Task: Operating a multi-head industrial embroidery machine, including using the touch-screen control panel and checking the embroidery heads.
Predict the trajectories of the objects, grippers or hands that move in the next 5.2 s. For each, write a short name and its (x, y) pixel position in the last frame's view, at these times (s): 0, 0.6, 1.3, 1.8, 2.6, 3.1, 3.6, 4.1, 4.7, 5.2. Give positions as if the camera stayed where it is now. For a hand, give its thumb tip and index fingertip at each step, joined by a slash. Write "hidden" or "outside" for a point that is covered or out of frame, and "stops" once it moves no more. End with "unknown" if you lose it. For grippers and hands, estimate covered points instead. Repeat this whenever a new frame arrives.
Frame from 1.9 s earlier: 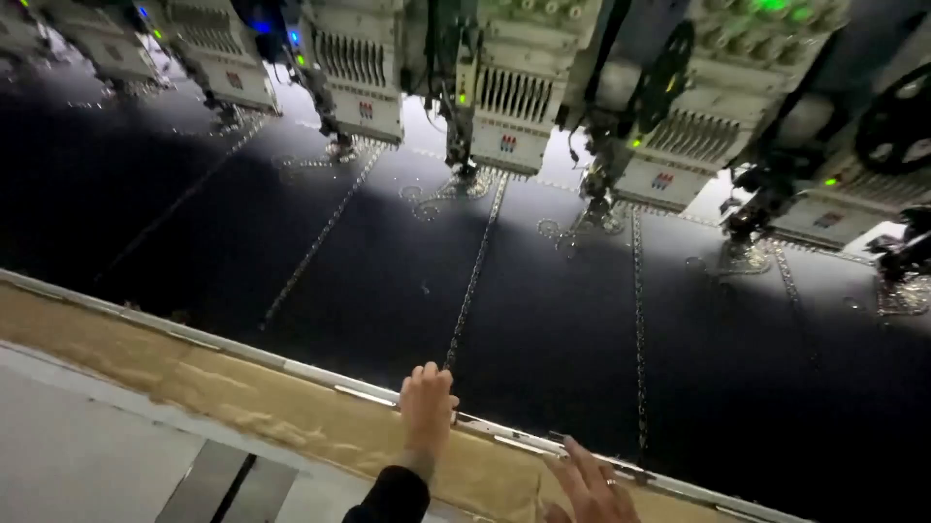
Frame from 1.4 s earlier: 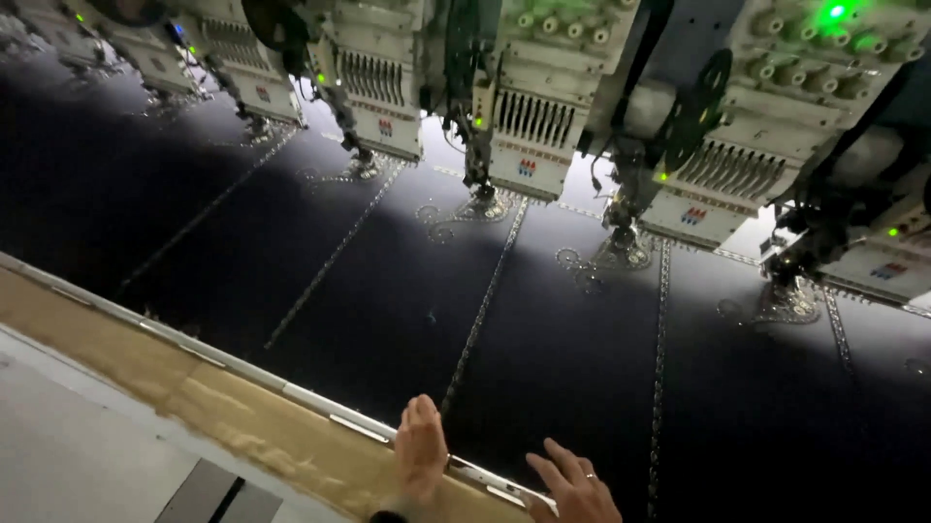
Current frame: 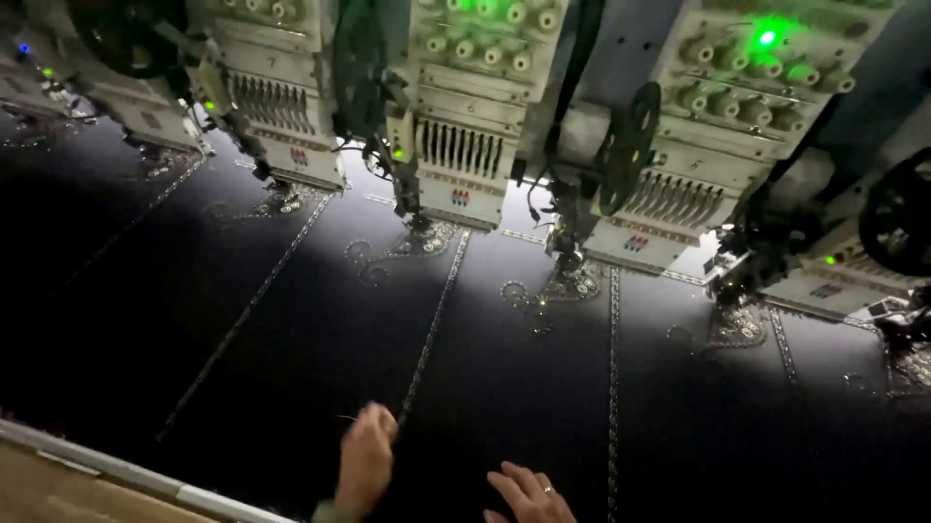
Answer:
left hand: (386, 422)/(391, 432) outside outside outside (528, 283)/(530, 289) (541, 242)/(546, 247) (520, 247)/(520, 235) (530, 255)/(536, 258) (523, 245)/(527, 244) (518, 281)/(520, 285)
right hand: (486, 513)/(487, 474) outside outside outside (527, 344)/(549, 315) (535, 300)/(549, 277) stops

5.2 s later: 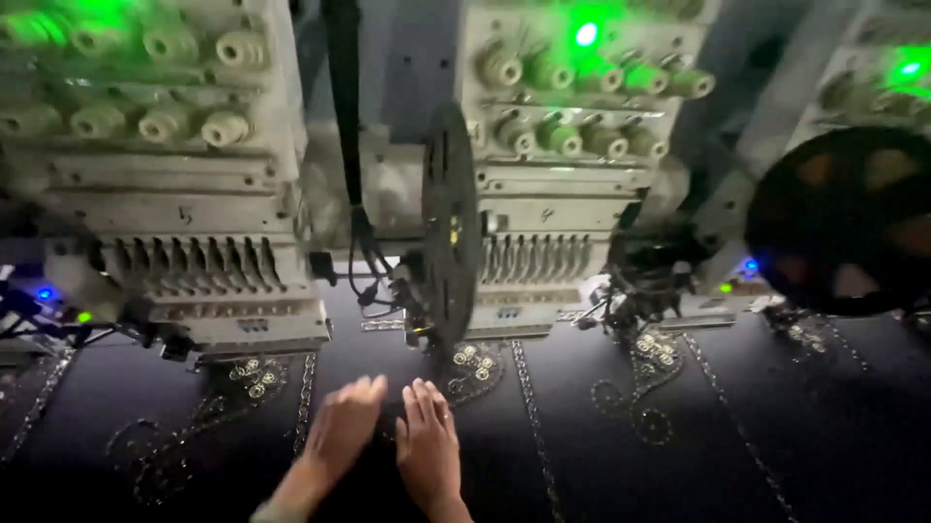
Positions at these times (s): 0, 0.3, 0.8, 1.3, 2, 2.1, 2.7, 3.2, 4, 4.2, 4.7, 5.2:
thin gold sequin strand: hidden hidden hidden hidden hidden hidden hidden (859, 357) (854, 356) (865, 372) (913, 483) outside
left hand: (370, 397)/(374, 403) (429, 508)/(427, 474) outside outside outside outside (861, 469)/(867, 451) (859, 437)/(852, 445) (869, 444)/(865, 456) (862, 447)/(858, 456) (875, 450)/(876, 446) (908, 482)/(905, 460)
right hand: (400, 421)/(407, 389) (441, 496)/(423, 499) outside outside outside outside (878, 434)/(891, 429) (868, 362)/(868, 370) (856, 360)/(858, 367) (878, 383)/(872, 383) outside/(930, 503) outside

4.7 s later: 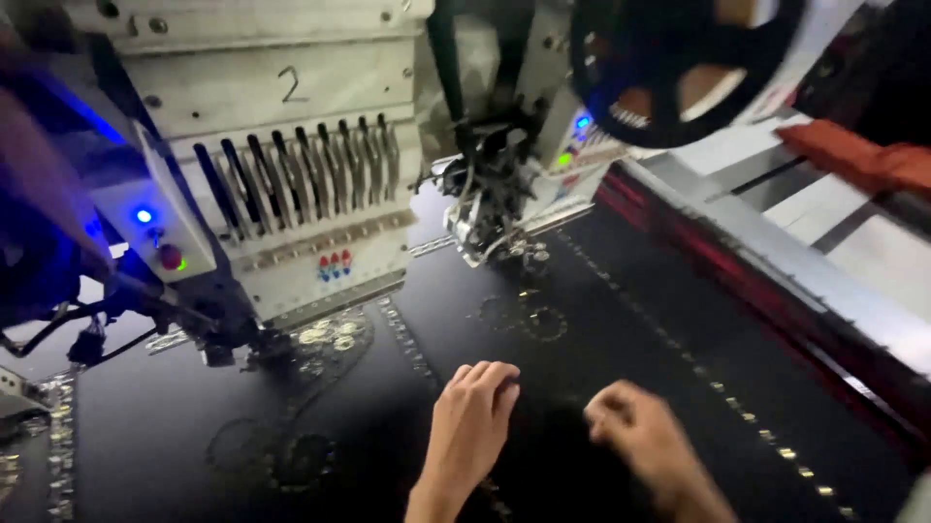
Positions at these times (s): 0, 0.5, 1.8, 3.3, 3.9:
thin gold sequin strand: (573, 400) (606, 377) (532, 305) (521, 295) (511, 288)
left hand: (511, 385)/(517, 379) (553, 410)/(548, 383) (510, 317)/(520, 331) (503, 307)/(514, 322) (492, 302)/(506, 314)
right hand: (590, 415)/(590, 418) (616, 398)/(609, 401) (564, 275)/(563, 263) (568, 252)/(568, 266) (609, 275)/(604, 262)

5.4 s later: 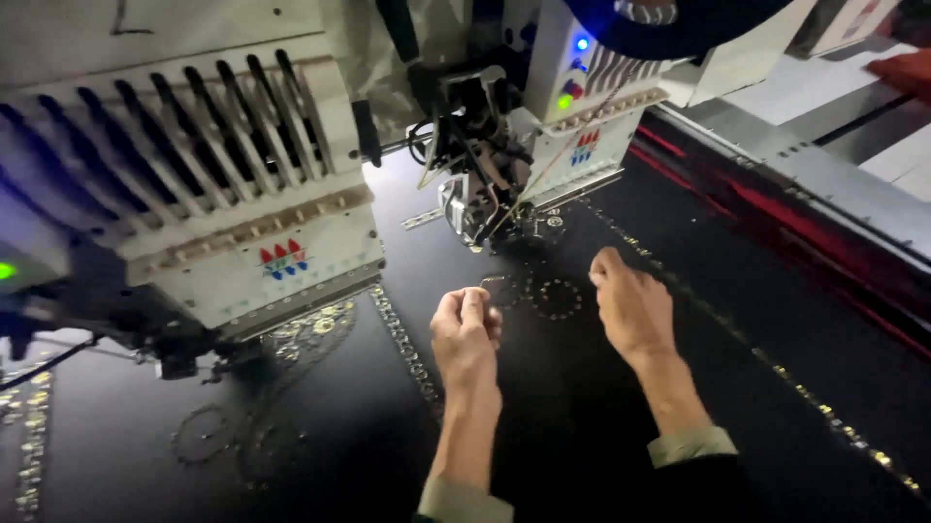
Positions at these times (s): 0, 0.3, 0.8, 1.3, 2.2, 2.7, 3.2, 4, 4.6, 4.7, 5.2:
left hand: (473, 298)/(494, 298) (476, 295)/(495, 294) (473, 290)/(490, 289) (484, 283)/(502, 285) unknown
right hand: (598, 276)/(600, 281) (551, 280)/(547, 261) (545, 272)/(548, 274) (545, 268)/(542, 280) unknown

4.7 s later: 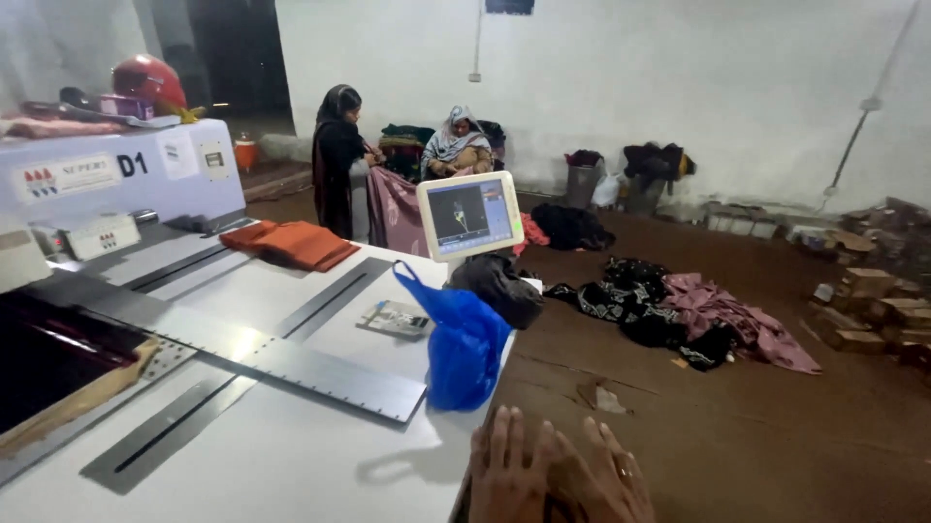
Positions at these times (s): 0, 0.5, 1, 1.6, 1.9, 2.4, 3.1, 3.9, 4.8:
left hand: (538, 456)/(547, 425) (554, 311)/(553, 283) (520, 270)/(517, 250) (492, 285)/(476, 263) (487, 291)/(469, 273) (489, 289)/(471, 274) (491, 280)/(473, 271) (483, 281)/(468, 269) (473, 287)/(460, 276)
right hand: (552, 496)/(552, 430) (557, 334)/(554, 303) (528, 288)/(523, 265) (502, 255)/(502, 248) (500, 256)/(500, 249) (499, 252)/(501, 246) (500, 255)/(496, 247) (486, 231)/(480, 224) (467, 218)/(468, 214)

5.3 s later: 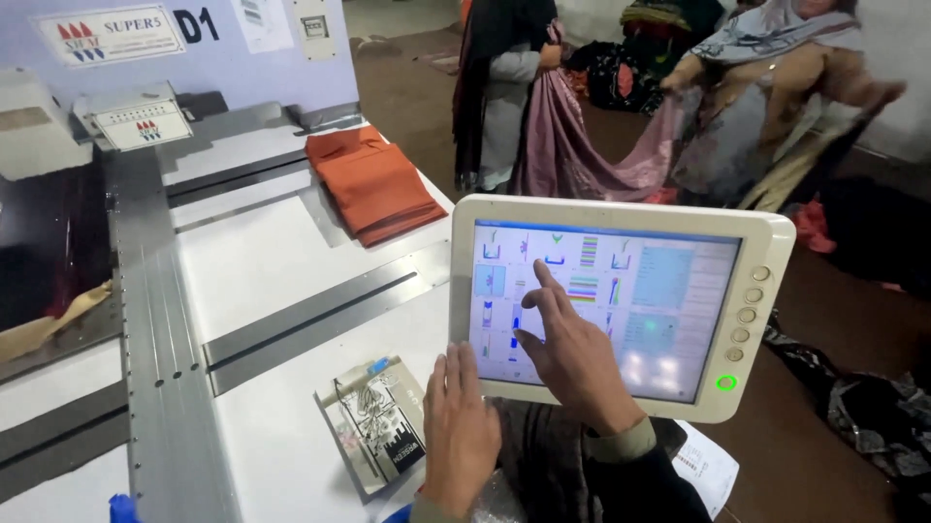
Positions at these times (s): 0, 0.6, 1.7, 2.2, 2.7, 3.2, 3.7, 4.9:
left hand: (490, 401)/(463, 345) (492, 433)/(467, 388) (506, 451)/(485, 399) (509, 448)/(489, 398) (511, 448)/(489, 397) (518, 444)/(469, 393) (488, 462)/(483, 398) (482, 475)/(485, 402)
right hand: (517, 336)/(529, 314) (541, 423)/(535, 372) (630, 457)/(655, 448) (649, 459)/(669, 444) (628, 460)/(646, 425) (516, 364)/(525, 339) (537, 474)/(522, 448) (536, 461)/(532, 453)

